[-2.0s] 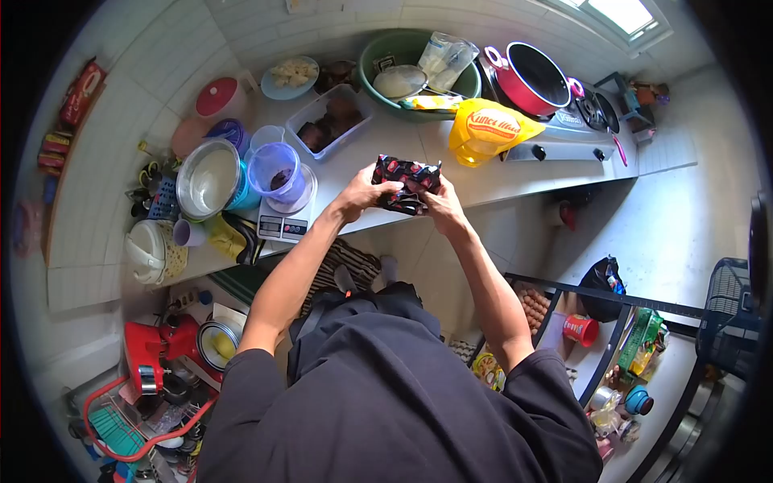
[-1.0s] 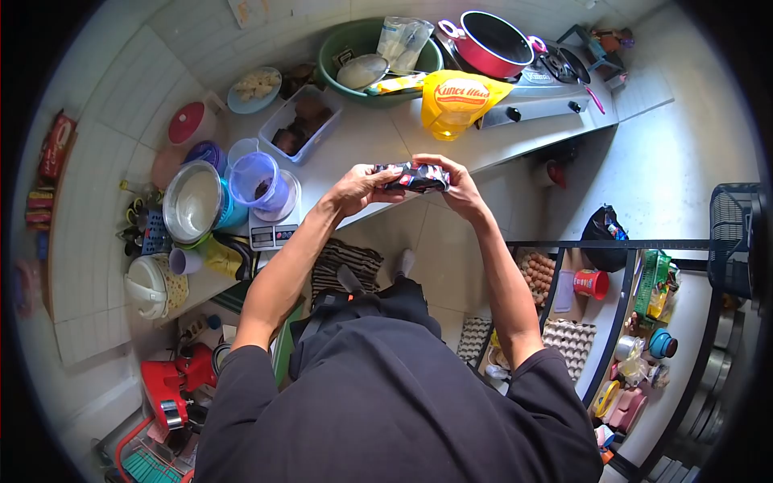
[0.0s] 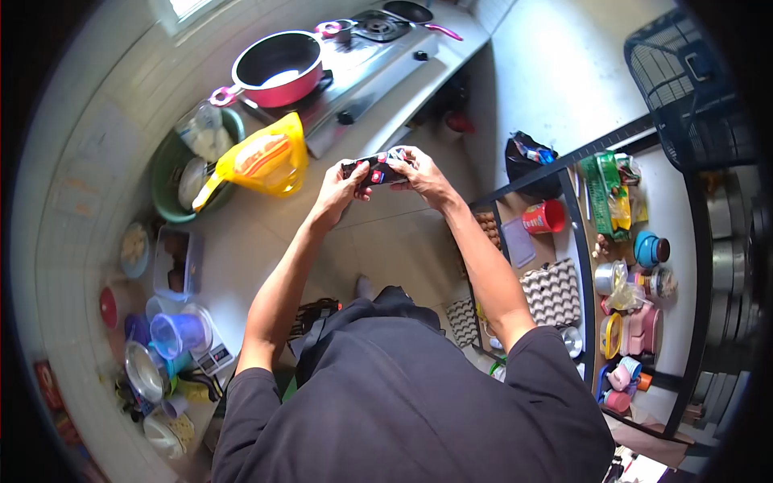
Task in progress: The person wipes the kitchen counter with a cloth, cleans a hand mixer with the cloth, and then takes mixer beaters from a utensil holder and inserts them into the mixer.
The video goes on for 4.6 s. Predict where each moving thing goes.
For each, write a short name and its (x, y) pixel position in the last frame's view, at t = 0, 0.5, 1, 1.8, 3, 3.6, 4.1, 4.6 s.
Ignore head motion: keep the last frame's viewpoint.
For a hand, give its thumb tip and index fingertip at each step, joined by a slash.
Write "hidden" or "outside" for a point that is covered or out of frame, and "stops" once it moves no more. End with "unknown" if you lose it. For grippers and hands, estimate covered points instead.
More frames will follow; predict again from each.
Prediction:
black and red foil wrapper: (376, 170) (475, 144) (532, 131) (532, 127) (526, 140) (528, 140) (542, 131) hidden
left hand: (366, 163)/(368, 169) (471, 135)/(463, 141) (512, 118)/(507, 121) (520, 133)/(518, 136) (519, 117)/(517, 118) (518, 127)/(515, 130) (516, 130)/(513, 134) (469, 119)/(468, 121)
right hand: (393, 160)/(391, 153) (492, 142)/(489, 138) (538, 131)/(546, 129) (541, 130)/(542, 121) (530, 147)/(529, 141) (539, 147)/(539, 147) (539, 140)/(541, 135) (510, 136)/(510, 129)

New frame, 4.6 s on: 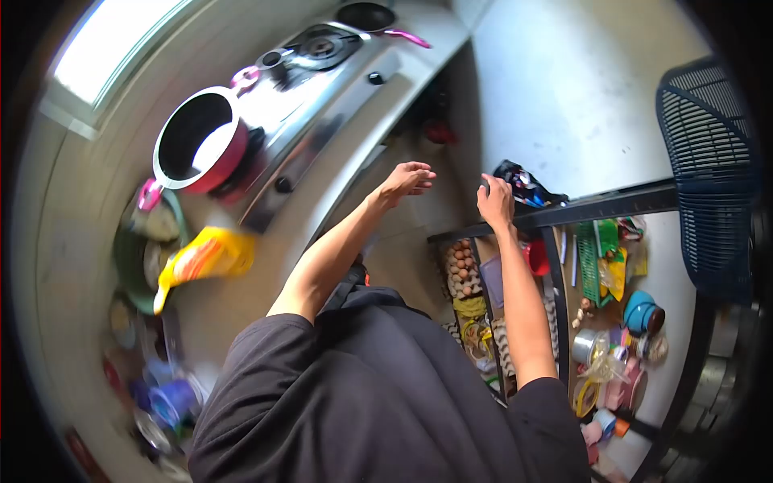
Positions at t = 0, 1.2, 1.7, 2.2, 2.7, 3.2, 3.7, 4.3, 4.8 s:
yellow and black cloth: hidden (200, 434) (200, 434) (203, 437) (201, 461) (202, 440) (167, 387) (205, 359) (230, 367)
left hand: (429, 171)/(429, 169) (221, 394)/(222, 384) (207, 437)/(210, 440) (198, 439)/(201, 438) (204, 462)/(202, 458) (198, 445)/(192, 433) (148, 374)/(147, 377) (189, 354)/(187, 347) (217, 366)/(220, 355)
right hand: (483, 186)/(485, 174) (236, 350)/(223, 341) (216, 403)/(206, 397) (215, 412)/(207, 408) (214, 412)/(209, 409) (160, 409)/(153, 393) (156, 388)/(156, 389) (199, 398)/(187, 373) (206, 353)/(215, 348)

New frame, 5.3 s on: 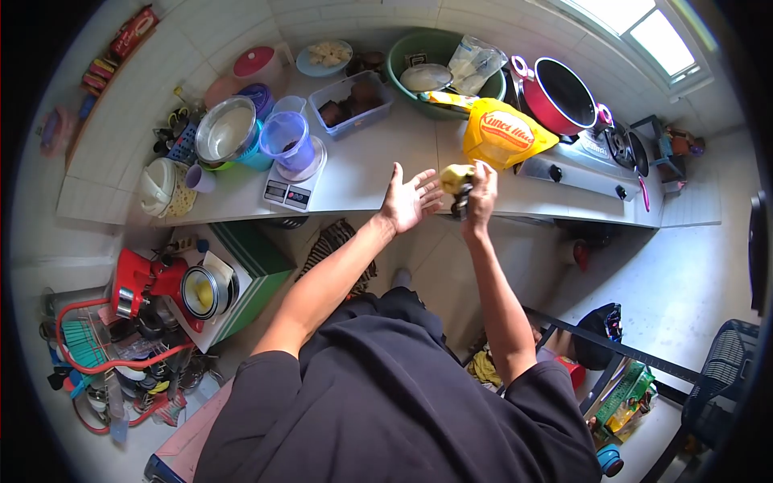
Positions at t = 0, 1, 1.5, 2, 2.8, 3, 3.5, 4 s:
yellow and black cloth: (458, 187) (443, 193) (382, 189) (435, 199) (486, 199) (439, 187) (448, 159) (443, 158)
left hand: (395, 161)/(435, 173) (409, 160)/(425, 170) (368, 164)/(379, 168) (432, 182)/(436, 175) (342, 201)/(343, 198) (339, 201)/(341, 199) (319, 202)/(324, 200) (317, 195)/(322, 195)
right hand: (482, 167)/(475, 161) (449, 183)/(450, 172) (395, 203)/(383, 187) (450, 200)/(442, 194) (464, 186)/(493, 179) (428, 188)/(436, 169) (433, 153)/(449, 135) (440, 168)/(453, 151)

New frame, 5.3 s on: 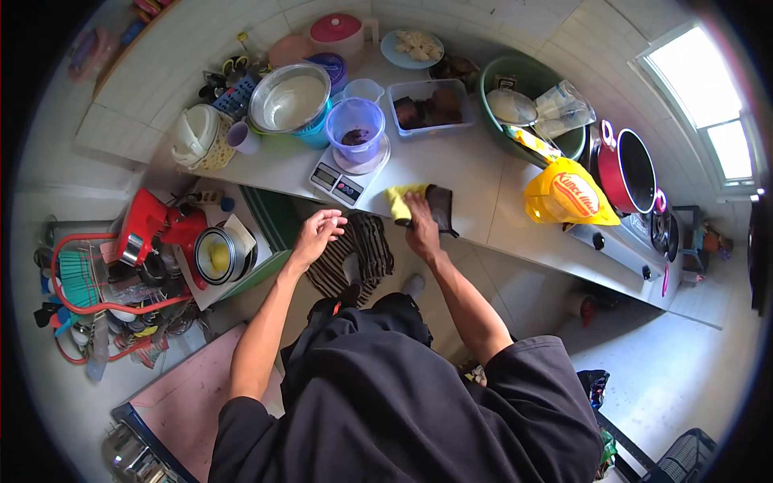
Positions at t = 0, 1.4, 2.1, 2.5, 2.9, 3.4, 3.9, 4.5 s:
yellow and black cloth: (419, 206) (457, 225) (429, 198) (475, 228) (448, 222) (546, 251) (488, 228) (460, 266)
left hand: (336, 218)/(341, 215) (344, 222)/(349, 218) (336, 219)/(339, 216) (353, 213)/(356, 211) (363, 221)/(367, 217) (426, 229)/(430, 224) (429, 240)/(429, 235) (458, 230)/(476, 235)
right hand: (417, 223)/(406, 197) (463, 235)/(464, 216) (407, 208)/(412, 187) (464, 241)/(461, 224) (432, 236)/(433, 219) (540, 257)/(541, 238) (478, 227)/(480, 214) (500, 215)/(504, 200)

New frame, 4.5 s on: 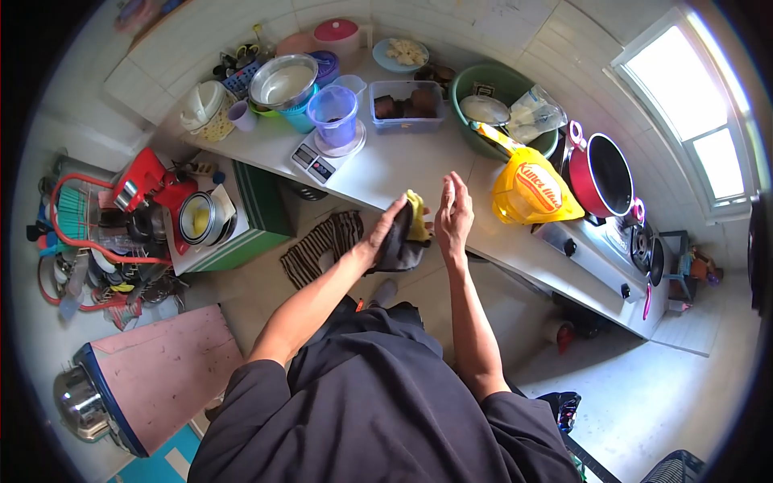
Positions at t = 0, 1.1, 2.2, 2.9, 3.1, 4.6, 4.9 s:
yellow and black cloth: (405, 233) (466, 227) (387, 201) (310, 188) (290, 181) (273, 143) (275, 144)
left hand: (403, 195)/(424, 207) (450, 220)/(468, 224) (380, 193)/(383, 191) (287, 172)/(286, 174) (263, 164)/(264, 168) (251, 127)/(258, 135) (252, 129)/(257, 143)
right hand: (446, 185)/(454, 176) (476, 204)/(474, 205) (396, 218)/(394, 204) (372, 188)/(366, 194) (375, 169)/(367, 176) (356, 141)/(357, 149) (348, 132)/(356, 142)

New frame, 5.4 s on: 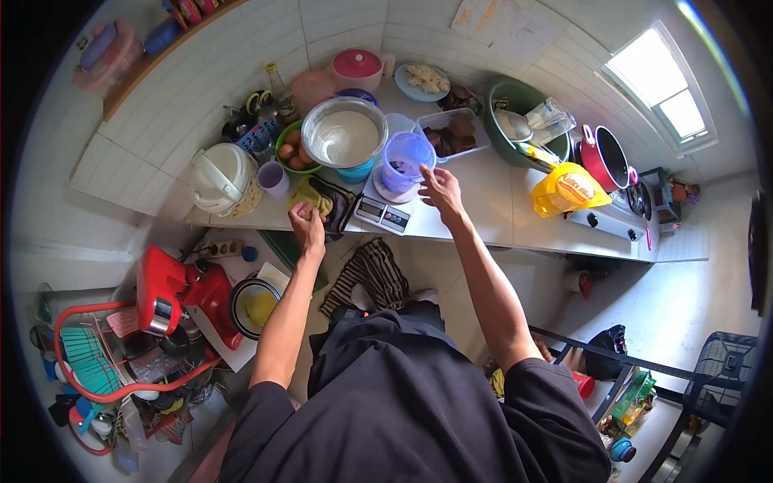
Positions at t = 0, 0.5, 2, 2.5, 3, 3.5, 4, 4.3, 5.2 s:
purple measuring jug: (407, 161) (429, 173) (505, 175) stops
white digital kitchen scale: (388, 203) (388, 203) (398, 190) stops
left hand: (315, 208)/(303, 203) (323, 205)/(315, 200) (415, 231)/(378, 200) (410, 227)/(376, 199) (384, 215)/(357, 190) (354, 212)/(340, 189) (351, 197)/(338, 183) (351, 198)/(337, 183) (340, 201)/(323, 186)
right hand: (423, 167)/(429, 172) (453, 185)/(451, 186) (521, 185)/(517, 189) (525, 189)/(516, 193) (487, 206)/(479, 214) (461, 148)/(454, 159) (454, 147)/(451, 152) (458, 143)/(447, 154) (397, 129)/(397, 91)

